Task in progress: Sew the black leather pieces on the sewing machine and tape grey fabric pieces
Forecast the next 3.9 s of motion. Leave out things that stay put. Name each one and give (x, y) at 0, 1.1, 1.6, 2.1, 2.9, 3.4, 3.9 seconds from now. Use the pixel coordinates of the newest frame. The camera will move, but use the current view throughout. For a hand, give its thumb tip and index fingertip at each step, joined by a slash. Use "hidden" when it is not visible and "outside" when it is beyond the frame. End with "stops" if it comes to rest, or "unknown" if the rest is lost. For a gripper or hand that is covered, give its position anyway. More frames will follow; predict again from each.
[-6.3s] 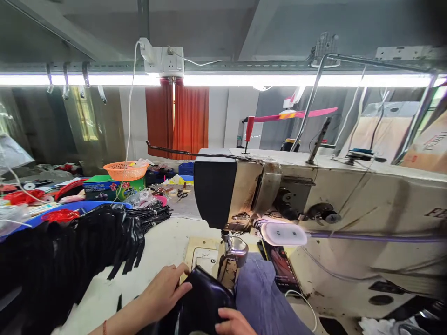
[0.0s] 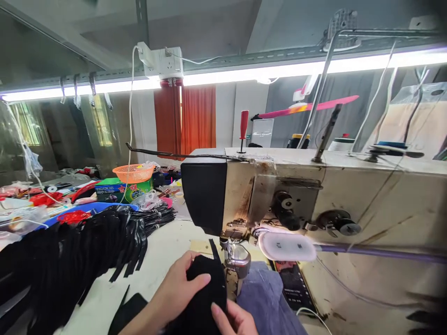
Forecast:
black leather shoe piece: (203, 296) (218, 277) (218, 271) (219, 270) (209, 275) (211, 268) (213, 272)
left hand: (211, 278)/(211, 266) (228, 253)/(233, 245) (228, 253)/(234, 241) (227, 255)/(234, 248) (223, 267)/(230, 254) (224, 267)/(229, 254) (227, 261)/(230, 237)

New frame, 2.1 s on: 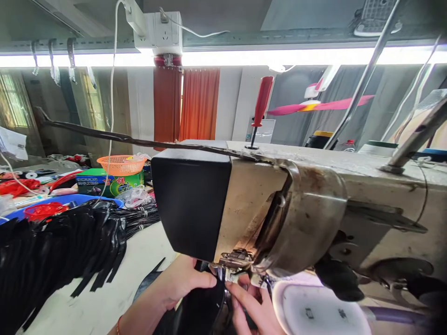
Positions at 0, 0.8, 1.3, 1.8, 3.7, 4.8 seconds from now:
black leather shoe piece: (204, 307) (190, 309) (193, 303) (195, 308) (204, 319) (202, 281)
left hand: (216, 284)/(226, 273) (209, 305)/(220, 280) (211, 306)/(219, 282) (215, 294)/(222, 257) unknown

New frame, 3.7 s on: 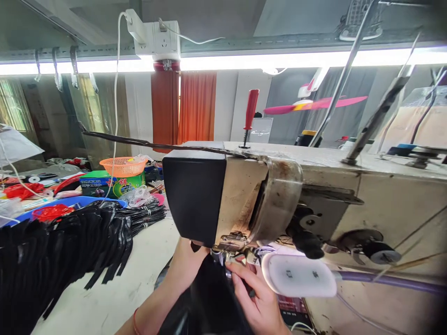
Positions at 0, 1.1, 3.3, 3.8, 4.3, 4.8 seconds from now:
black leather shoe piece: (208, 300) (206, 268) (215, 269) (214, 266) (214, 268) (217, 272)
right hand: (235, 276)/(227, 265) (236, 280)/(227, 267) (223, 296)/(216, 291) unknown

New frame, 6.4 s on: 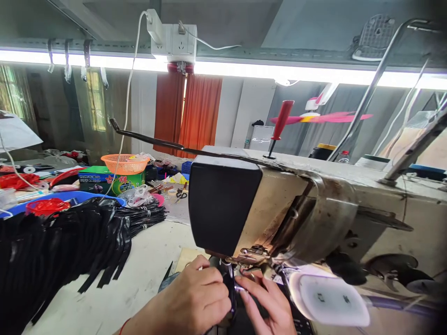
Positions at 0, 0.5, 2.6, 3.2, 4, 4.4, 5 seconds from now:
black leather shoe piece: (223, 279) (222, 280) (215, 276) (173, 288) (154, 298) stops
left hand: (230, 300)/(227, 307) (228, 293)/(232, 295) (217, 270)/(222, 274) (186, 248)/(178, 249) outside outside outside
right hand: (246, 298)/(240, 282) (244, 295)/(237, 279) (244, 293)/(235, 271) unknown

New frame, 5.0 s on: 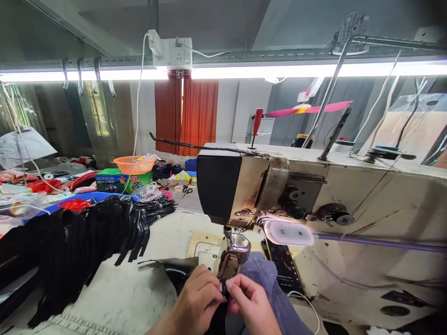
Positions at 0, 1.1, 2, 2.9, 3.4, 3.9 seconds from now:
black leather shoe piece: (219, 312) (221, 309) (220, 306) (211, 293) (218, 274) (224, 263)
left hand: (220, 291)/(223, 305) (216, 277)/(222, 286) (210, 280)/(223, 283) (224, 263)/(228, 265) (230, 249)/(231, 253) (233, 239)/(241, 238)
right hand: (225, 278)/(229, 295) (227, 286)/(218, 282) (230, 285)/(223, 280) (230, 261)/(232, 271) (240, 264)/(230, 255) (243, 256)/(232, 248)

